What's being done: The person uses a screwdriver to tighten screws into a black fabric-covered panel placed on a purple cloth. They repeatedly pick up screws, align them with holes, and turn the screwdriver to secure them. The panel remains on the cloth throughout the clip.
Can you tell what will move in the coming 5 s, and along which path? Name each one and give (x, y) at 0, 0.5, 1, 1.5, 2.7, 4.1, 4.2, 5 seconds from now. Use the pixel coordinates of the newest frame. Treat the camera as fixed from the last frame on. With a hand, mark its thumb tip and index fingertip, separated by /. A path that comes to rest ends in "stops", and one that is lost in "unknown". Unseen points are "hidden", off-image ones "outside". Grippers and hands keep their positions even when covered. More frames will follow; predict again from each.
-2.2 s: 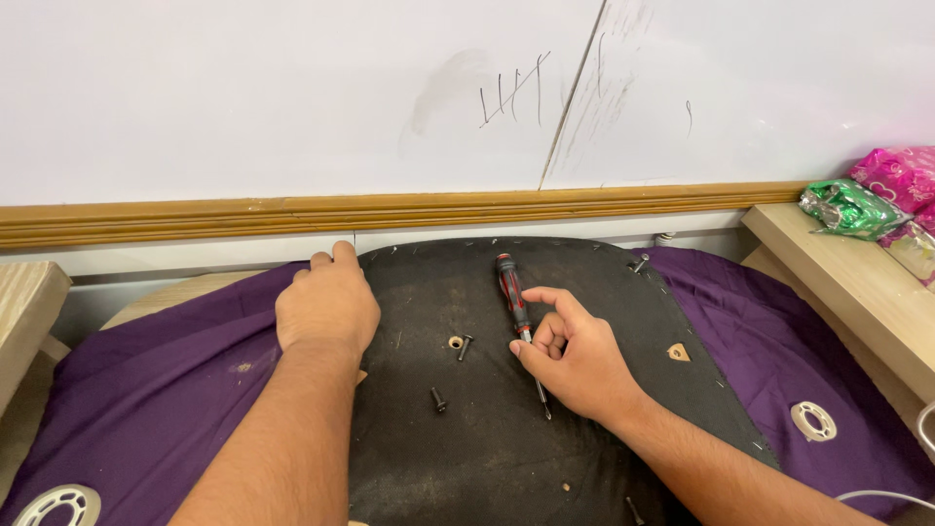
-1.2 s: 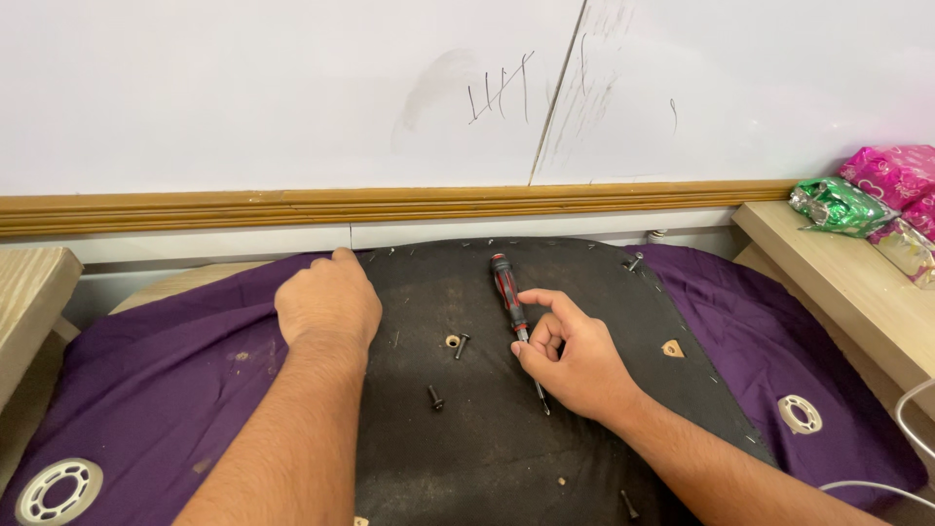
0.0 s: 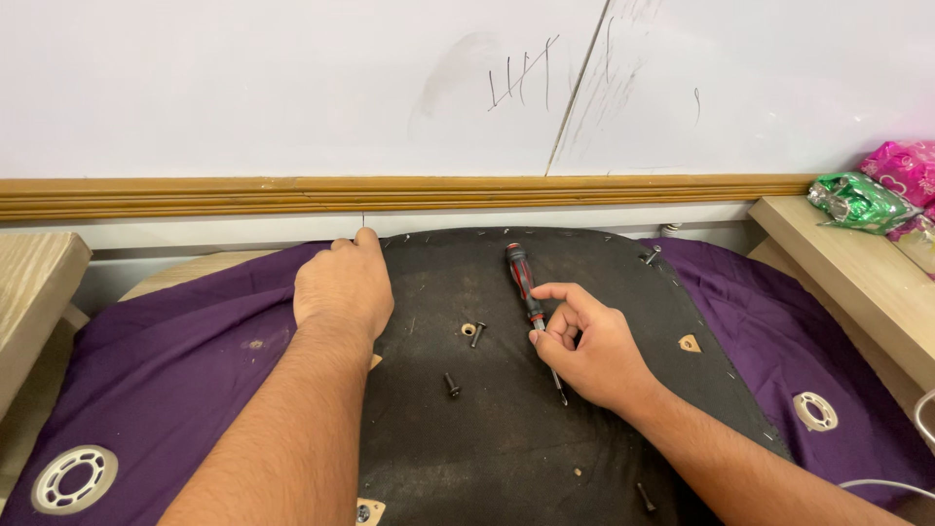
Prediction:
red and black screwdriver: (535, 310) (536, 310) (536, 308) (536, 309) (537, 309) (502, 279) (494, 256) (439, 201)
left hand: (364, 277)/(353, 258) (360, 276)/(350, 261) (363, 278)/(350, 257) (363, 277)/(348, 255) (373, 256)/(358, 255) (449, 373)/(420, 348) (484, 367)/(464, 340) (442, 376)/(393, 332)
right hand: (536, 338)/(536, 301) (535, 336)/(537, 301) (537, 335)/(539, 300) (538, 333)/(538, 298) (538, 333)/(537, 308) (498, 294)/(492, 282) (488, 275)/(481, 266) (418, 238)/(423, 216)

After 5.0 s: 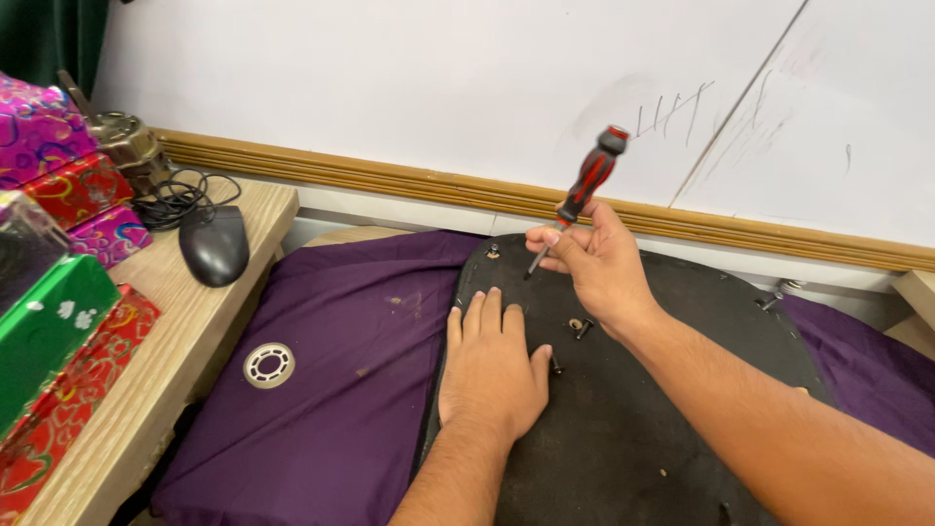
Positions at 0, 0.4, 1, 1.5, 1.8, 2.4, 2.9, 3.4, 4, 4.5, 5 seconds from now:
red and black screwdriver: (574, 205) (551, 192) (534, 192) (524, 191) (512, 186) (517, 183) (524, 186) (530, 182) (524, 181) (527, 185) (542, 195)
right hand: (550, 231)/(556, 216) (529, 211)/(533, 196) (519, 213)/(519, 199) (507, 212)/(507, 202) (496, 214)/(500, 216) (495, 205)/(496, 200) (501, 210)/(493, 209) (501, 218)/(504, 214) (500, 222)/(505, 216) (494, 221)/(503, 216) (499, 221)/(500, 223)

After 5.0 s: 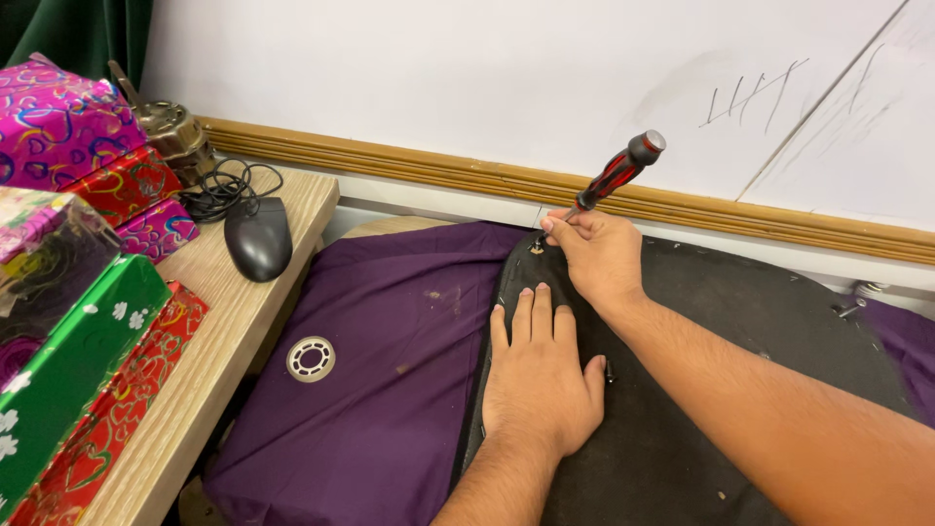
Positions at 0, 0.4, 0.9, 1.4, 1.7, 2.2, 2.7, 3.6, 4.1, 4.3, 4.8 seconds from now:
red and black screwdriver: (595, 193) (569, 194) (594, 185) (601, 205) (641, 212) (702, 271) (712, 326) (702, 326) stops
left hand: (596, 359)/(556, 308) (598, 362)/(556, 308) (597, 362)/(556, 311) (598, 363)/(558, 311) (599, 367)/(559, 313) (598, 369)/(561, 310) (587, 319)/(554, 273) (541, 246)/(545, 234) (543, 242)/(536, 240) (537, 247)/(525, 255) (544, 238)/(527, 237)
right hand: (546, 222)/(546, 222) (542, 224)/(535, 213) (554, 221)/(554, 212) (557, 226)/(544, 228) (586, 227)/(573, 227) (702, 291)/(682, 288) (733, 349)/(729, 326) (723, 347)/(722, 332) stops

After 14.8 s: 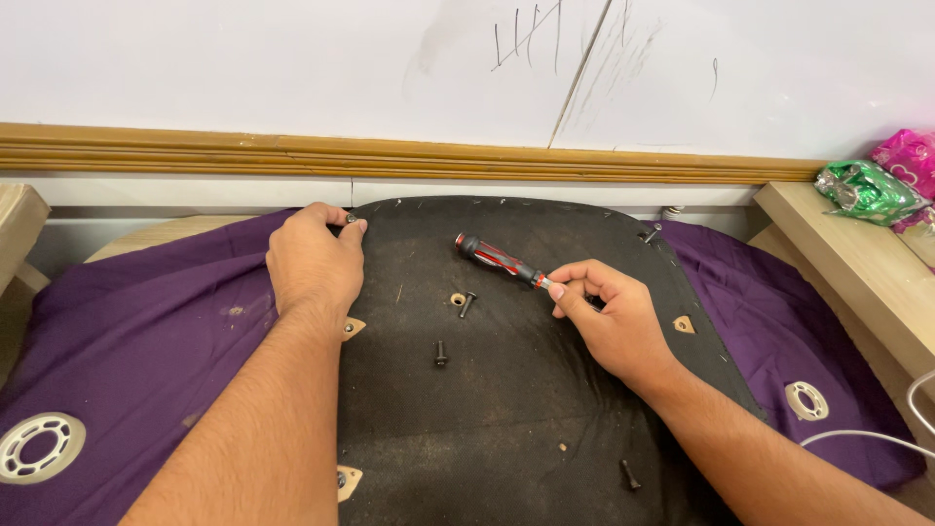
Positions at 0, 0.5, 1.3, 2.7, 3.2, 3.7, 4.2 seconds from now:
left hand: (357, 232)/(348, 234) (367, 227)/(348, 226) (368, 228)/(363, 220) (363, 231)/(344, 236) stops

